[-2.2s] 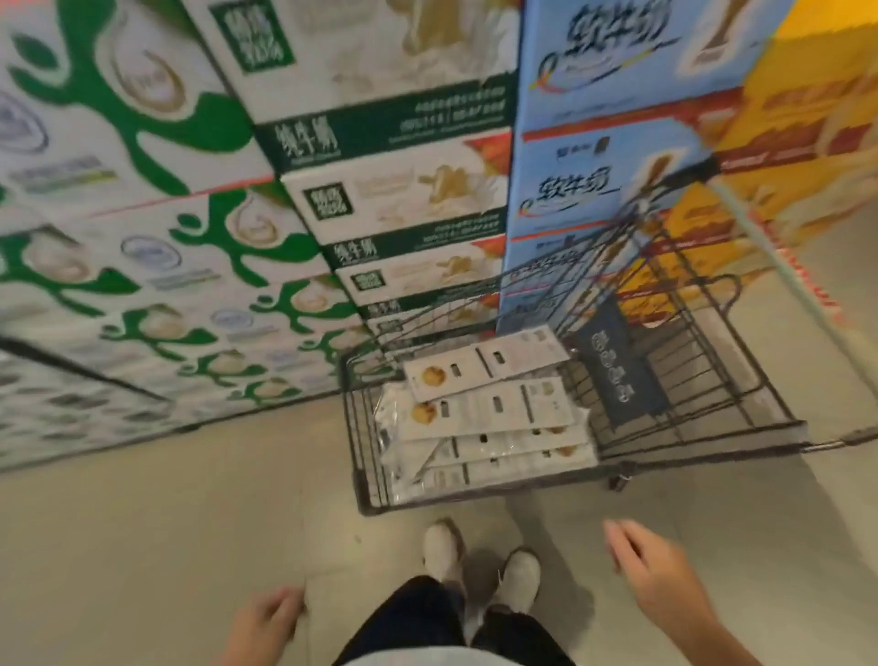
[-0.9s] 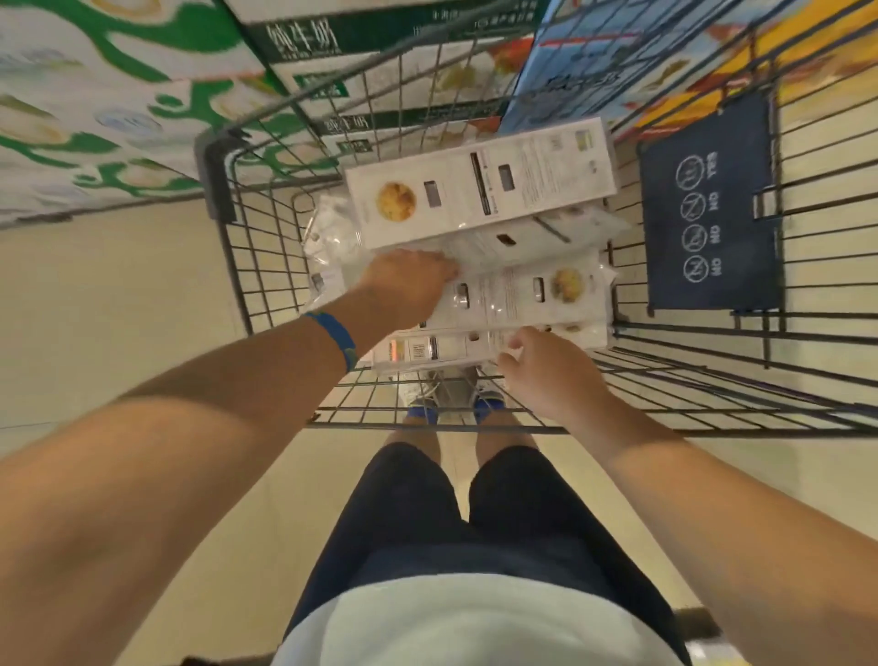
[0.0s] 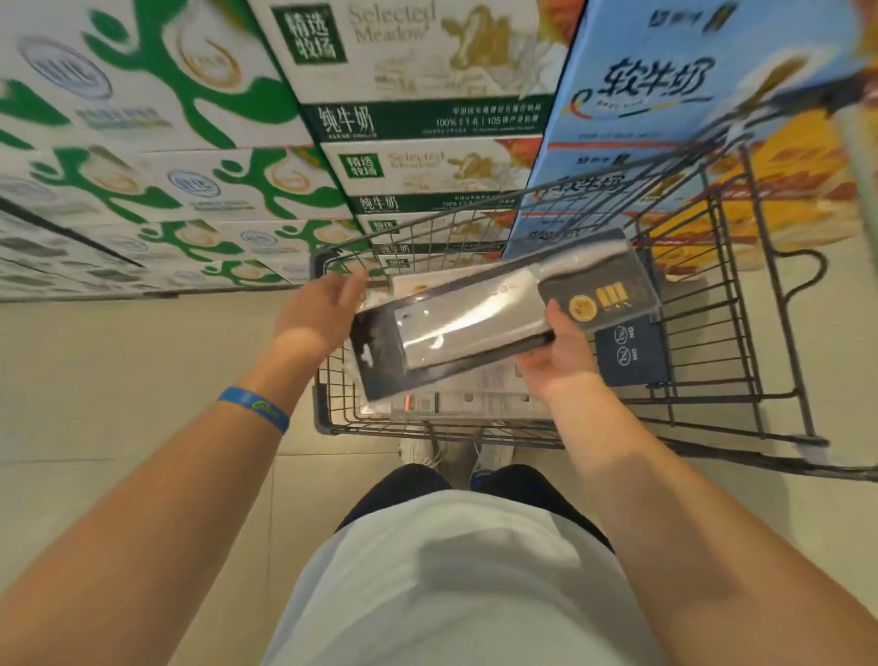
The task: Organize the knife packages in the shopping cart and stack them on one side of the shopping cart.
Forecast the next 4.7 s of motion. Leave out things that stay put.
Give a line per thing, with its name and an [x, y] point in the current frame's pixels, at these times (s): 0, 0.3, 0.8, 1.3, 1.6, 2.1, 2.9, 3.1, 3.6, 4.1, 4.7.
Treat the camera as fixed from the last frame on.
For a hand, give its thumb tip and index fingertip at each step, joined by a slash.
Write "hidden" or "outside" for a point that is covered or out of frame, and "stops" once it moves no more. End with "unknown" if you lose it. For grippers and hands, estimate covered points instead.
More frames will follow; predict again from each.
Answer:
black cleaver package with gold seal: [505, 314] [505, 270] [429, 224] [512, 272] [472, 268] [601, 121] [582, 281] [590, 296] [580, 281] stops
black cleaver package with gold characters: [439, 282] [439, 282] [439, 282] [439, 282] [439, 282] [439, 282] [439, 282] [439, 282] [439, 282] [454, 287] [404, 281]
dark cart child seat flap: [634, 343] [634, 343] [634, 343] [634, 343] [616, 323] [616, 319] stops
left hand: [355, 273]/[347, 288] [451, 304]/[466, 316] [470, 235]/[456, 233] [517, 282]/[508, 293] [480, 272]/[455, 300] [589, 115]/[583, 153] [575, 318]/[584, 329] [520, 327]/[524, 336] [400, 342]/[402, 340] [424, 326]/[411, 303] [385, 272]/[382, 281]
right hand: [547, 299]/[529, 297] [548, 277]/[530, 273] [537, 277]/[560, 264] [743, 266]/[812, 244] [541, 299]/[574, 269] [653, 155]/[631, 177] [597, 318]/[599, 334] [622, 292]/[614, 304] [431, 331]/[431, 351] [471, 353]/[463, 361] [461, 319]/[459, 309]

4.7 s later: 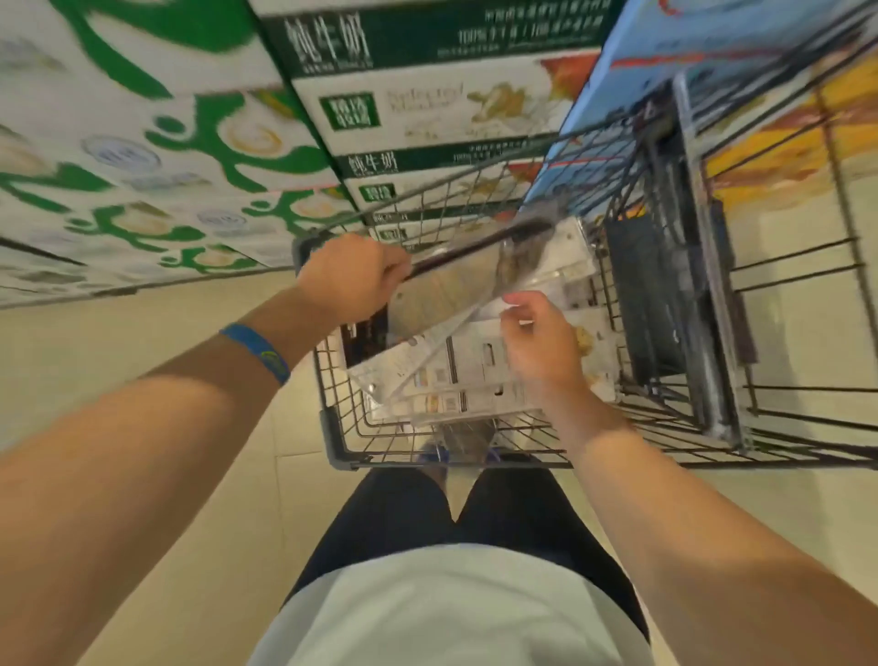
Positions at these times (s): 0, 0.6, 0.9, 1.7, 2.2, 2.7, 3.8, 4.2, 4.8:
black cleaver package with gold characters: [453, 282] [462, 303] [572, 225] [431, 259] [363, 341] [325, 382] [319, 402] [327, 401] hidden
slim white and yellow knife package: [412, 354] [412, 354] [412, 354] [412, 354] [412, 354] [412, 354] [513, 289] [572, 310] [452, 316]
left hand: [404, 261]/[399, 272] [443, 39]/[415, 76] [522, 149]/[471, 200] [430, 297]/[400, 234] [330, 365]/[348, 367] [311, 366]/[298, 398] [312, 369]/[293, 370] [308, 365]/[300, 387] [441, 366]/[436, 361]
right hand: [506, 312]/[501, 299] [469, 318]/[489, 299] [643, 151]/[610, 172] [484, 300]/[480, 279] [405, 331]/[359, 324] [339, 400]/[321, 373] [485, 399]/[445, 341] [509, 379]/[492, 357] [482, 354]/[449, 291]

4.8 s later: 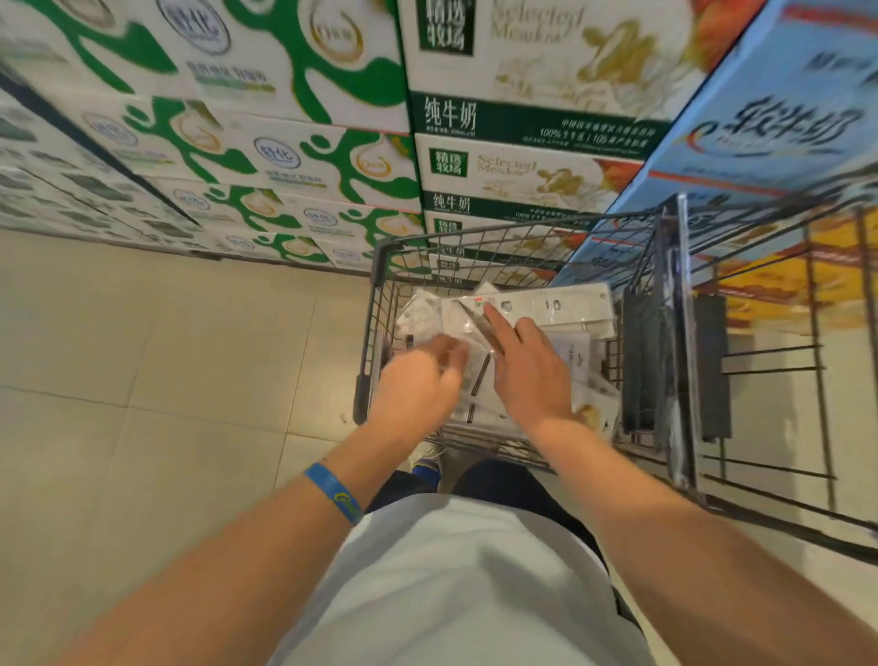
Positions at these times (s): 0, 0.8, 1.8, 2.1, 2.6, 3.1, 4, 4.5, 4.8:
slim white and yellow knife package: [483, 327] [510, 340] [510, 287] stops
black cleaver package with gold seal: [528, 395] [528, 395] [528, 395] [513, 367] [500, 356] [473, 309] outside outside outside
left hand: [469, 344]/[465, 345] [447, 321]/[455, 318] [462, 371]/[466, 379] [462, 372]/[466, 378] [437, 365]/[438, 376] [470, 289]/[458, 297] [756, 254]/[722, 206] [774, 167]/[782, 114] outside
right hand: [499, 357]/[487, 300] [555, 353]/[527, 360] [519, 334]/[518, 345] [504, 390]/[533, 360] [508, 380]/[515, 379] [484, 375]/[494, 342] [836, 153]/[822, 116] [852, 247]/outside outside

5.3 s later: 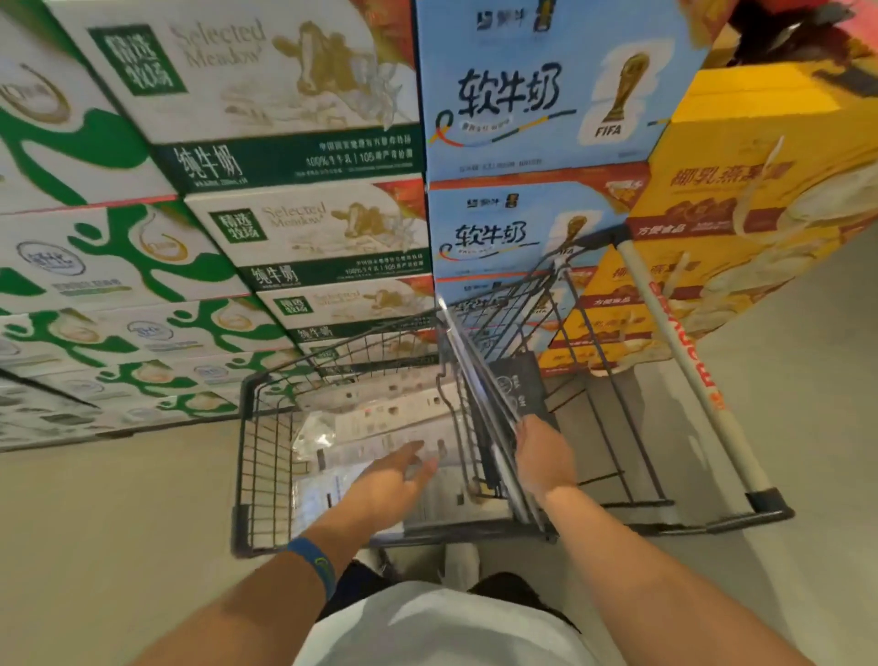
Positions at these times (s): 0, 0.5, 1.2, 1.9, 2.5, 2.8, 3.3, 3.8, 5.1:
black cleaver package with gold characters: [336, 497] [334, 492] [227, 496] [232, 490] [216, 491] stops
black cleaver package with gold seal: [446, 501] [446, 501] [446, 501] [403, 503] [358, 455] [338, 461] [327, 391] [354, 313] [469, 367]
left hand: [430, 460]/[418, 441] [410, 494]/[400, 489] [202, 481]/[199, 490] [202, 468]/[200, 476] [288, 493]/[291, 484] [275, 447]/[300, 485] [294, 389]/[311, 401] [348, 380]/[358, 362] [383, 448]/[394, 459]
right hand: [524, 429]/[522, 439] [442, 430]/[451, 469] [377, 491]/[382, 496] [366, 503]/[379, 484] [359, 479]/[357, 448] [344, 480]/[342, 449] [382, 407]/[361, 380] [359, 354]/[370, 338] [429, 365]/[428, 388]

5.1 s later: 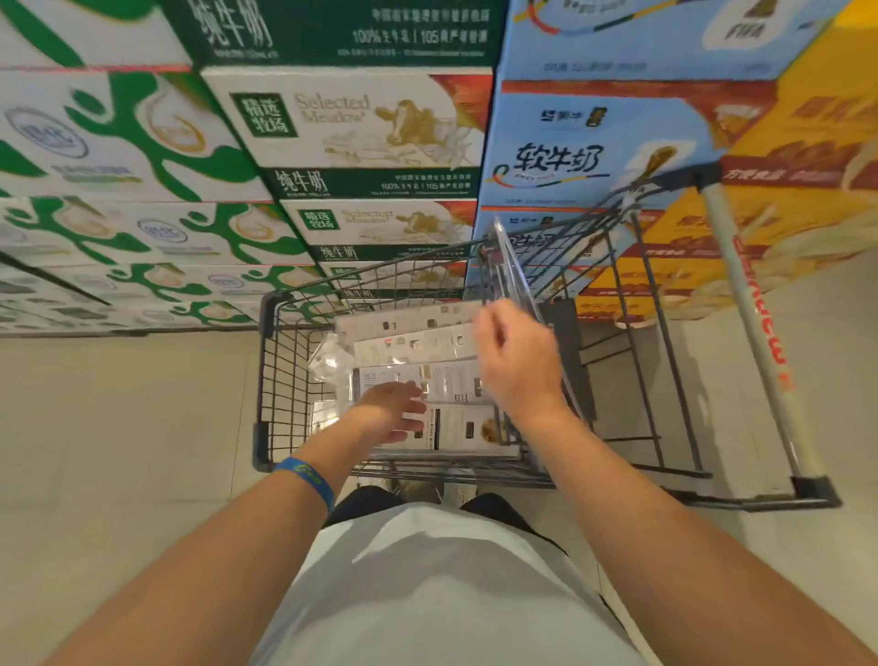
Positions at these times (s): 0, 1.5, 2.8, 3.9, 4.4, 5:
black cleaver package with gold seal: [446, 428] [375, 405] [295, 421] [243, 403] [256, 415] [256, 415]
yellow cleaver package: [425, 382] [425, 382] [425, 382] [422, 386] [430, 385] [357, 338]
left hand: [413, 386]/[423, 398] [331, 387]/[323, 379] [264, 395]/[275, 376] [258, 435]/[284, 411] [326, 420]/[318, 421] [310, 396]/[314, 406]
right hand: [483, 308]/[479, 334] [367, 387]/[379, 386] [291, 425]/[295, 425] [407, 426]/[398, 369] [411, 425]/[414, 376] [378, 335]/[378, 338]

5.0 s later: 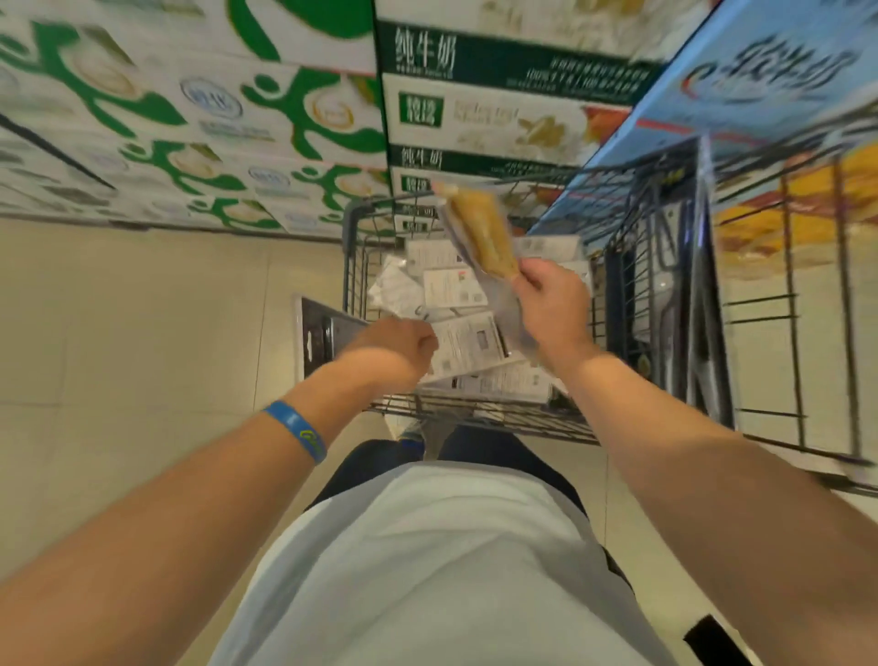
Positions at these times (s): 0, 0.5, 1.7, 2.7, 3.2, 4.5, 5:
yellow cleaver package: [497, 275] [602, 174] outside [728, 324] [743, 328] stops
white-backed knife package: [473, 343] [473, 343] [473, 343] [473, 343] [473, 343] [506, 329] [452, 351]
left hand: [431, 336]/[426, 347] [457, 250]/[428, 266] outside/[844, 134] [655, 346]/[652, 319] [471, 382]/[467, 370] [453, 381]/[445, 403] [423, 362]/[432, 371]
right hand: [511, 272]/[506, 274] [669, 157]/[664, 149] outside [783, 340]/[760, 346] [584, 326]/[570, 342] [486, 334]/[477, 333] [503, 347]/[487, 342]

